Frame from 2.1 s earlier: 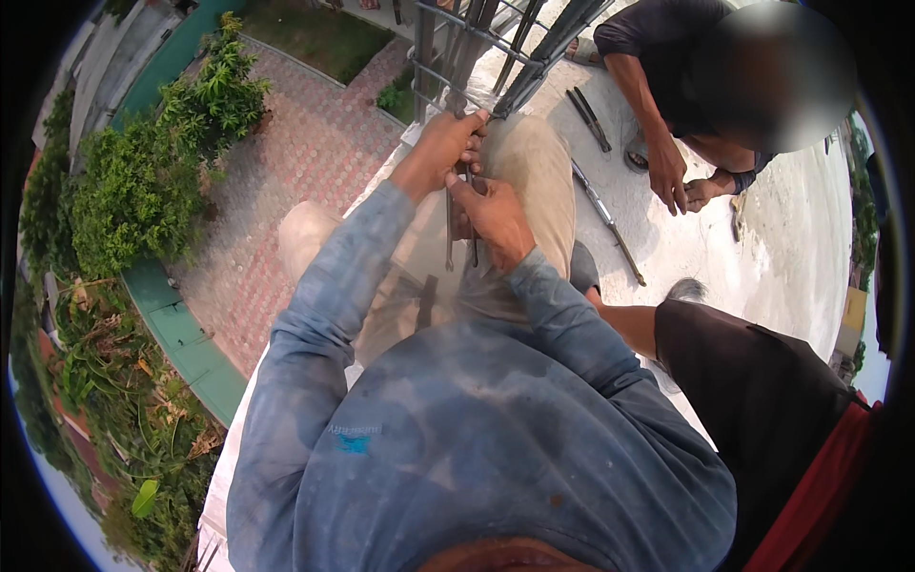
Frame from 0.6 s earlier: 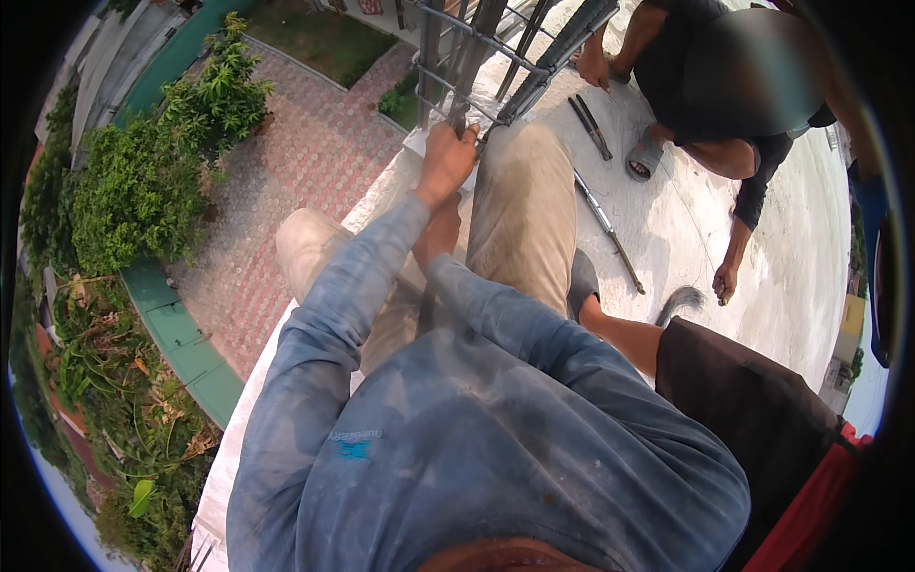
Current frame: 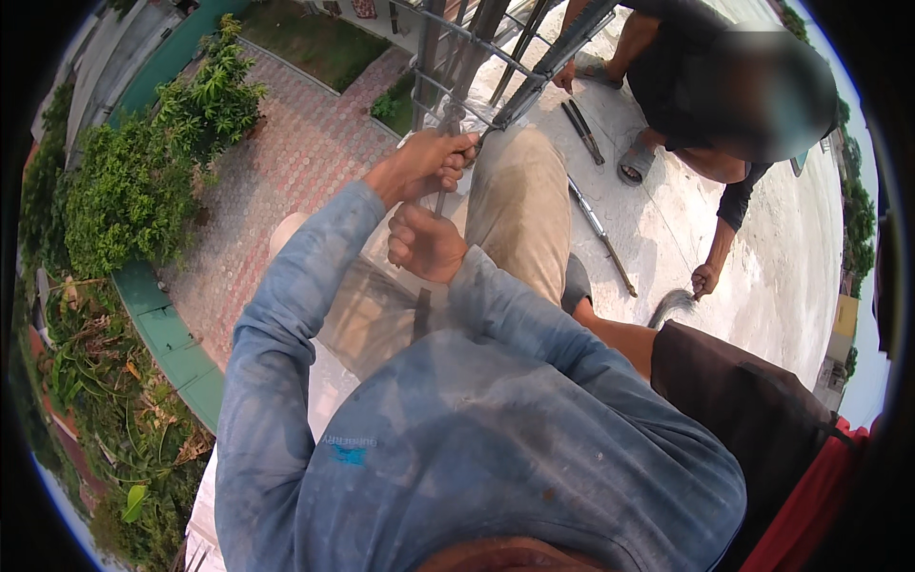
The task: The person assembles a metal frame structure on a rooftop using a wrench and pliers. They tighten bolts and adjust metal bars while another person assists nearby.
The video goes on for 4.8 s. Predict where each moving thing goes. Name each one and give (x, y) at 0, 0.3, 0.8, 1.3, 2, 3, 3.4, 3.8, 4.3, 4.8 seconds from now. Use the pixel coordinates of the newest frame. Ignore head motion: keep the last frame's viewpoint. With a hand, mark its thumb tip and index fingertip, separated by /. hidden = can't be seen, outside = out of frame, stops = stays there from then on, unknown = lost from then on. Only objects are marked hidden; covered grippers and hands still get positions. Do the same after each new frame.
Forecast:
long-handled steel pincers: (445, 179) (448, 155) (439, 183) (438, 191) (425, 214) (474, 219) (553, 188) (553, 208) (460, 246) (460, 246)
left hand: (471, 136)/(468, 159) (469, 138)/(453, 152) (472, 130)/(465, 148) (481, 133)/(471, 153) (417, 165)/(415, 169) (463, 139)/(452, 131) (458, 139)/(447, 129) stops
right hand: (404, 208)/(408, 219) (405, 218)/(417, 208) (411, 216)/(408, 219) (444, 204)/(410, 220) (411, 220)/(403, 225) (483, 236)/(475, 220) (569, 220)/(554, 211) (562, 240)/(550, 232) (486, 180)/(498, 157) (474, 142)/(482, 139)

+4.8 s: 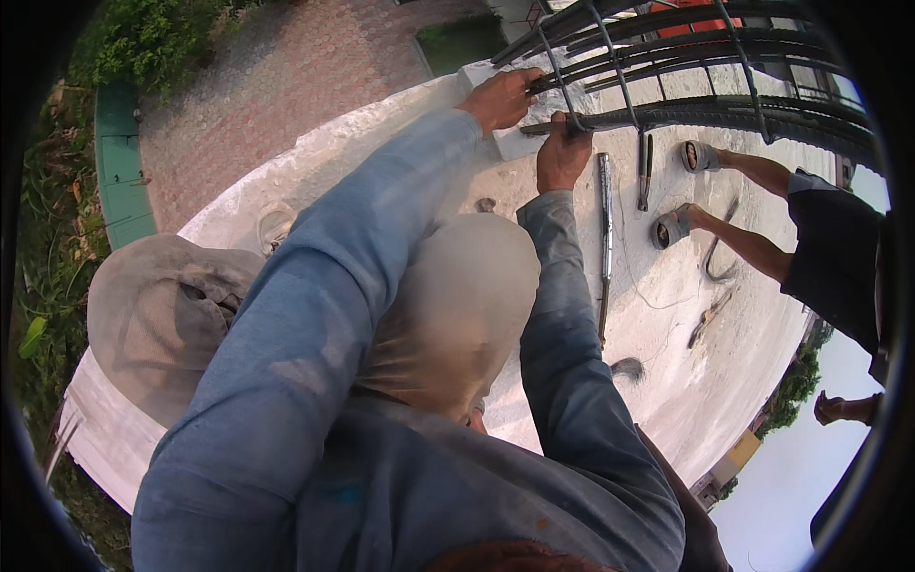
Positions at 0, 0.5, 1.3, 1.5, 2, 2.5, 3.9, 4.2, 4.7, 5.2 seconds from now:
short piece of tie wire: hidden hidden (502, 81) (520, 130) (504, 174) (552, 150) (516, 148) (510, 153) (513, 152) (530, 145)
left hand: (535, 100)/(540, 81) (521, 90)/(540, 79) (500, 92)/(507, 71) (514, 141)/(521, 121) (511, 154)/(508, 154) (531, 127)/(530, 118) (515, 139)/(516, 136) (517, 143)/(523, 140) (519, 151)/(524, 147) (515, 151)/(527, 145)
right hand: (557, 114)/(565, 117) (560, 117)/(564, 117) (552, 146)/(568, 133) (508, 175)/(523, 168) (502, 200)/(491, 195) (549, 186)/(547, 180) (518, 153)/(521, 144) (509, 160)/(526, 147) (510, 159)/(519, 143) (538, 143)/(543, 139)

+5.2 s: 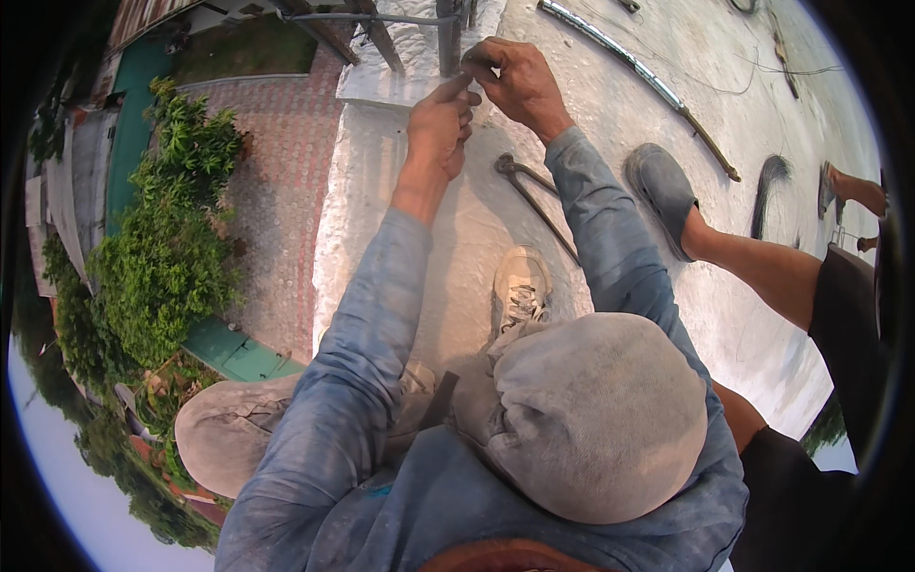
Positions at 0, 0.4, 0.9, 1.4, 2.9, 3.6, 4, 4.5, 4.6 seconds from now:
long-handled steel pincers: (536, 196) (536, 196) (536, 196) (536, 196) (511, 96) (501, 95) (485, 122) (496, 109) (496, 98)
short piece of tie wire: (469, 77) (472, 77) (465, 93) (480, 73) (483, 79) (484, 86) (477, 64) (490, 61) (488, 57)
left hand: (466, 97)/(470, 79) (459, 87)/(468, 76) (446, 85)/(459, 89) (469, 79)/(488, 72) (493, 83)/(488, 85) (490, 90)/(487, 90) (504, 81)/(519, 87) (525, 74)/(537, 95) (519, 60)/(540, 85)
right hand: (469, 69)/(469, 60) (480, 67)/(477, 60) (470, 70)/(479, 77) (535, 176)/(548, 157) (567, 114)/(546, 87) (555, 113)/(548, 92) (521, 124)/(524, 139) (532, 136)/(555, 144) (541, 129)/(566, 143)

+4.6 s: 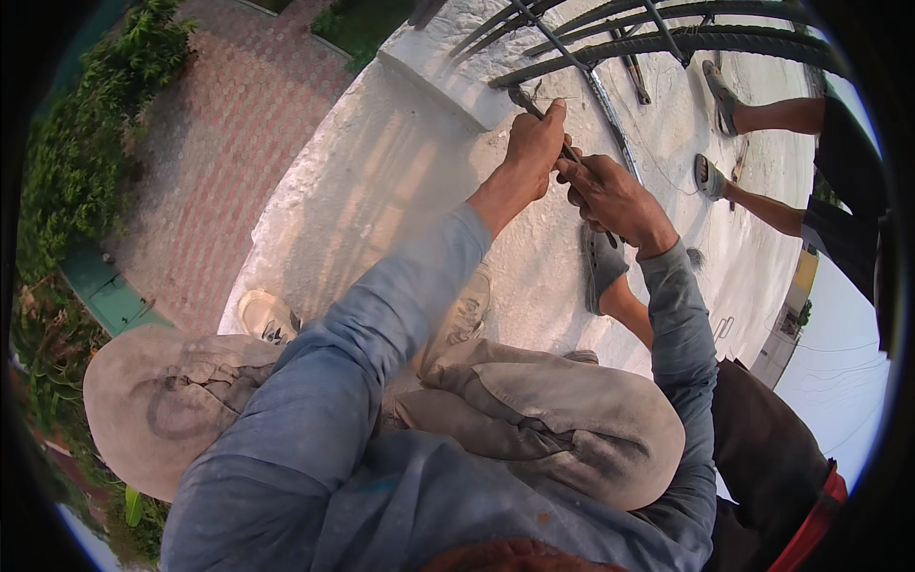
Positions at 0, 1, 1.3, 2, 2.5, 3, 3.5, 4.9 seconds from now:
long-handled steel pincers: (558, 139) (538, 152) (540, 149) (545, 149) (545, 152) (546, 154) (542, 159) (540, 169)
short piece of tie wire: (538, 92) (508, 96) (511, 95) (528, 93) (531, 96) (513, 93) (501, 102) hidden
left hand: (557, 106)/(560, 133) (556, 120)/(559, 140) (560, 121)/(561, 140) (572, 124)/(569, 129) (567, 126)/(570, 138) (561, 129)/(561, 140) (559, 135)/(554, 144) (525, 141)/(517, 145)
right hand: (558, 173)/(567, 191) (545, 196)/(532, 209) (542, 204)/(561, 194) (557, 194)/(557, 204) (550, 197)/(541, 215) (547, 215)/(561, 213) (533, 226)/(541, 217) (522, 205)/(510, 212)

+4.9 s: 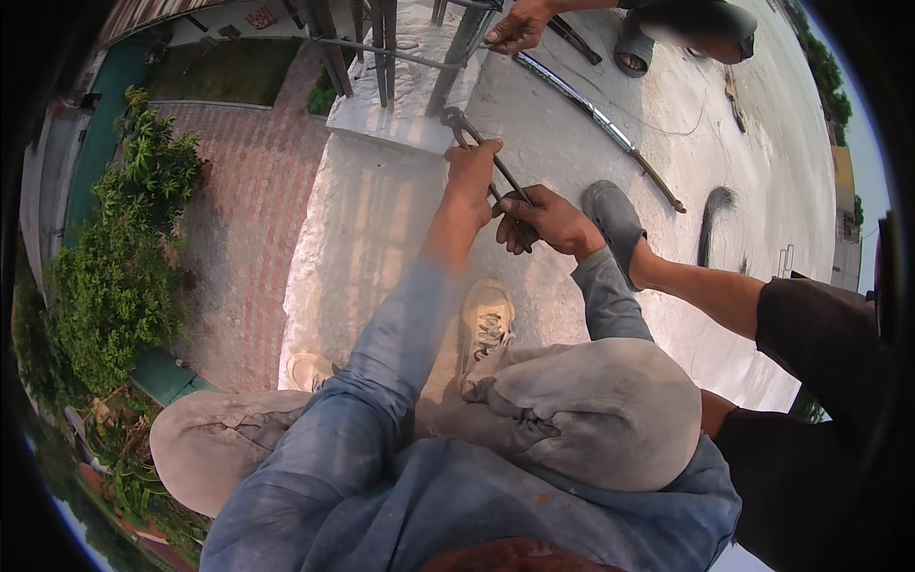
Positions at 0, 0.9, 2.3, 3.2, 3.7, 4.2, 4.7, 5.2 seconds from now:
long-handled steel pincers: (490, 167) (512, 180) (483, 187) stops
short piece of tie wire: hidden (470, 146) (434, 155) (440, 157) (425, 153) (458, 239) stops
left hand: (486, 146)/(482, 152) (480, 154)/(485, 167) (434, 162)/(441, 173) (433, 160)/(440, 170) (425, 159)/(433, 166) (349, 151)/(364, 155) (309, 55)/(323, 53) (313, 92)/(321, 93)
right hand: (503, 205)/(499, 216) (528, 209)/(526, 217) (428, 122)/(436, 109) (445, 122)/(444, 124) (414, 134)/(433, 128) (475, 184)/(477, 177) (468, 197)/(468, 192) (471, 199)/(472, 194)

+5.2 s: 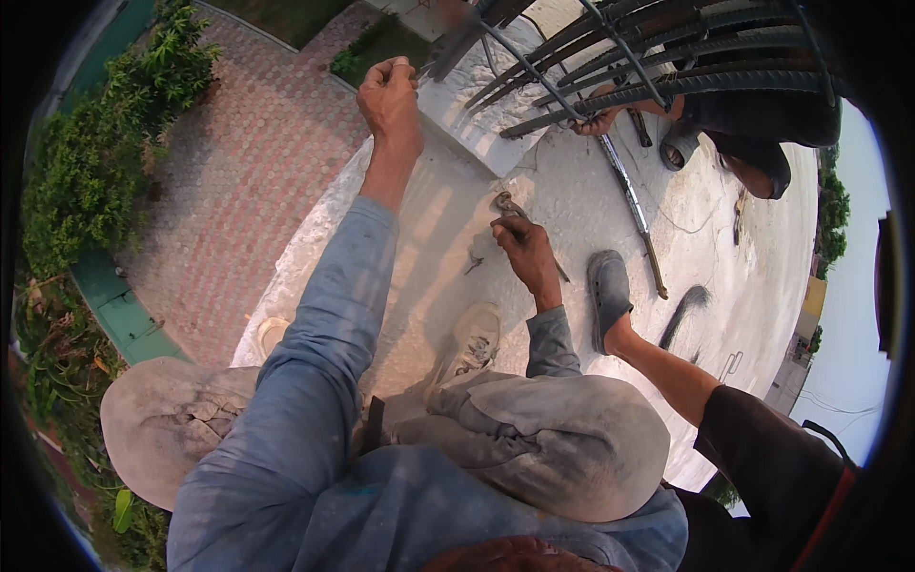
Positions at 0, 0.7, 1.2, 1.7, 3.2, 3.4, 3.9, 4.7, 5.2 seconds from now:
long piece of tie wire: hidden hidden (537, 157) (537, 157) (456, 142) (443, 134) (479, 159) (522, 146) (526, 150)
left hand: (404, 61)/(409, 67) (436, 84)/(442, 84) (437, 85)/(441, 86) (461, 77)/(464, 84) (392, 81)/(393, 81) (372, 81)/(375, 83) (443, 122)/(446, 129) (524, 141)/(530, 140) (524, 143)/(522, 141)
right hand: (499, 230)/(498, 224) (505, 223)/(502, 217) (506, 217)/(501, 210) (544, 191)/(534, 182) (567, 142)/(564, 141) (562, 141)/(557, 141) (555, 148)/(549, 144) (536, 152)/(528, 145) (559, 156)/(544, 154)

